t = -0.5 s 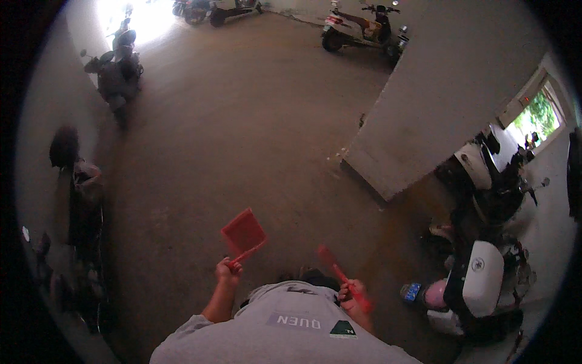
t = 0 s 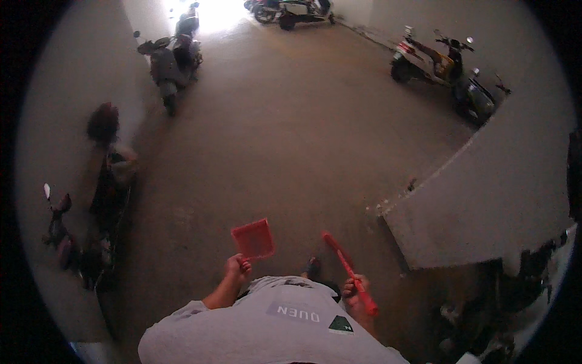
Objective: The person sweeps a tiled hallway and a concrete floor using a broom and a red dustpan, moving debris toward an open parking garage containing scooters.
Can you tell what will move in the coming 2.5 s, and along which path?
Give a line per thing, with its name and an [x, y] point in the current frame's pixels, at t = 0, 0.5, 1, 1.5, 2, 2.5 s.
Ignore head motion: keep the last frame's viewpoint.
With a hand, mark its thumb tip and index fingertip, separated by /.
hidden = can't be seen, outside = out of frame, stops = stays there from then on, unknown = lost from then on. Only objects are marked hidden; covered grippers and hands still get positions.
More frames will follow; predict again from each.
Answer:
red dustpan: [254, 240] [247, 209] [273, 162] [299, 124] [301, 113] [319, 83]
red broom: [346, 267] [356, 218] [355, 166] [367, 126] [387, 110] [395, 92]
left hand: [239, 254]/[240, 257] [238, 218]/[241, 220] [251, 167]/[252, 167] [268, 130]/[273, 132] [289, 113]/[290, 116] [314, 92]/[316, 93]
right hand: [357, 274]/[355, 277] [363, 224]/[361, 227] [357, 170]/[356, 174] [365, 126]/[364, 129] [386, 109]/[383, 112] [397, 93]/[394, 93]

